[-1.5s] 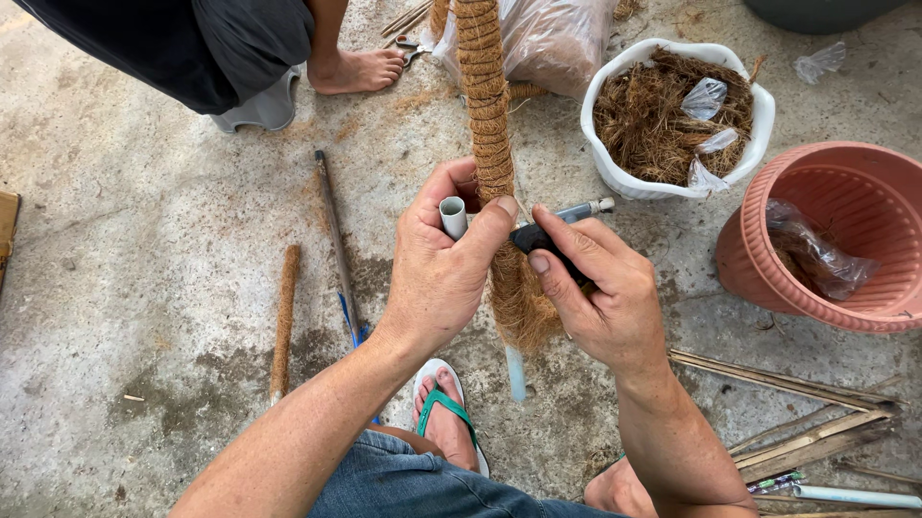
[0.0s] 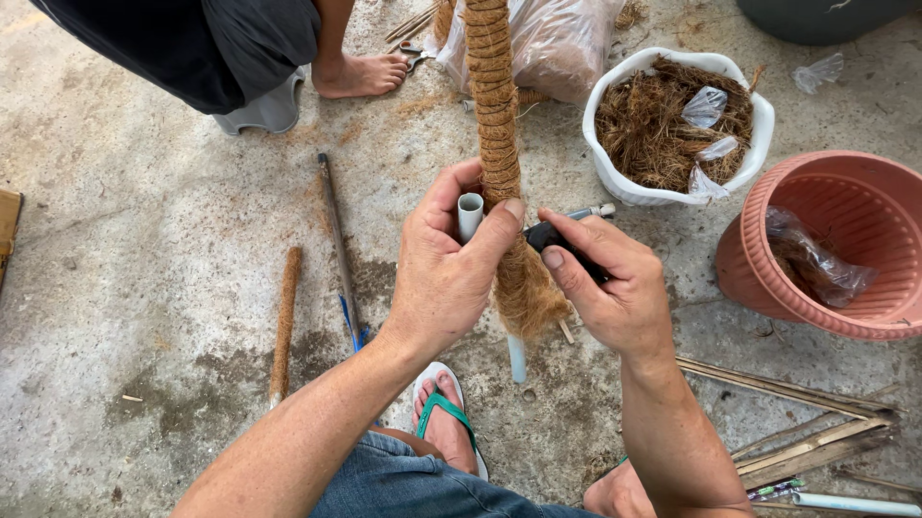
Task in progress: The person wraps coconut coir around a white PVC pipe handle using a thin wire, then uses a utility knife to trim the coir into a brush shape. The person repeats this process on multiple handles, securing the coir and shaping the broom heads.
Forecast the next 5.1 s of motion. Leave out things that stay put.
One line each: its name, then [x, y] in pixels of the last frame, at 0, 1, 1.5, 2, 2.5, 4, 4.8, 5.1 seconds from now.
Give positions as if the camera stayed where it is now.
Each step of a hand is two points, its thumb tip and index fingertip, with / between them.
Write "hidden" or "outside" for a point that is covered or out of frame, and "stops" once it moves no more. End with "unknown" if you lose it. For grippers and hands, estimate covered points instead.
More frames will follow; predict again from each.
long coir-wrapped PVC pole: [500, 173] [485, 163] [487, 161] [491, 165] [485, 166] [510, 176] [544, 169] [564, 167]
black utility knife: [563, 249] [533, 246] [541, 266] [542, 268] [569, 253] [575, 266] [586, 250] [600, 246]
left hand: [516, 204]/[510, 168] [504, 202]/[497, 166] [504, 202]/[497, 166] [508, 207]/[501, 173] [501, 202]/[494, 164] [521, 219]/[519, 180] [490, 235]/[500, 213] [485, 225]/[503, 200]
right hand: [548, 254]/[548, 213] [531, 257]/[521, 222] [539, 258]/[527, 226] [539, 265]/[528, 226] [568, 264]/[567, 222] [526, 259]/[550, 237] [525, 251]/[550, 218] [537, 245]/[570, 214]

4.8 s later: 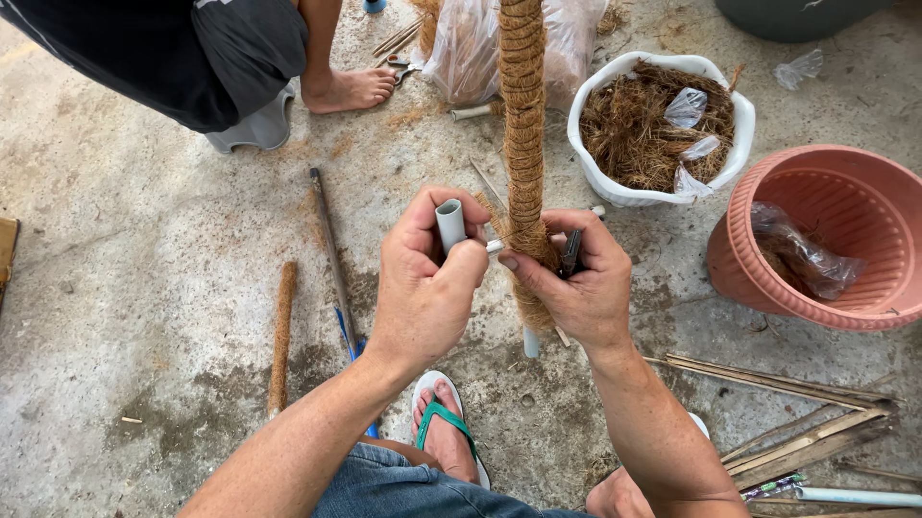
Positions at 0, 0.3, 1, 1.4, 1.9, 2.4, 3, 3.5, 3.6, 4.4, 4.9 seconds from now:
long coir-wrapped PVC pole: [526, 176] [545, 173] [543, 176] [460, 179] [461, 180] [463, 182] [467, 184] [466, 185] [467, 185] [477, 189] [477, 189]
short gray-white PVC pipe piece: [451, 224] [446, 233] [422, 260] [430, 241] [431, 238] [433, 240] [436, 239] [435, 239] [435, 238] [444, 243] [443, 236]
black utility knife: [571, 253] [584, 249] [582, 249] [542, 271] [531, 255] [531, 252] [529, 254] [528, 257] [528, 255] [547, 275] [529, 268]
left hand: [474, 243]/[482, 222] [468, 234]/[485, 209] [488, 226]/[482, 225] [502, 226]/[489, 178] [498, 223]/[493, 180] [502, 223]/[500, 181] [504, 225]/[501, 184] [505, 222]/[503, 184] [503, 222]/[501, 183] [510, 228]/[509, 181] [512, 226]/[502, 189]
right hand: [512, 257]/[534, 223] [523, 251]/[553, 219] [521, 251]/[554, 221] [487, 289]/[510, 247] [533, 251]/[521, 211] [530, 249]/[519, 213] [533, 252]/[515, 222] [528, 251]/[514, 223] [529, 250]/[512, 224] [553, 253]/[529, 232] [533, 261]/[522, 236]

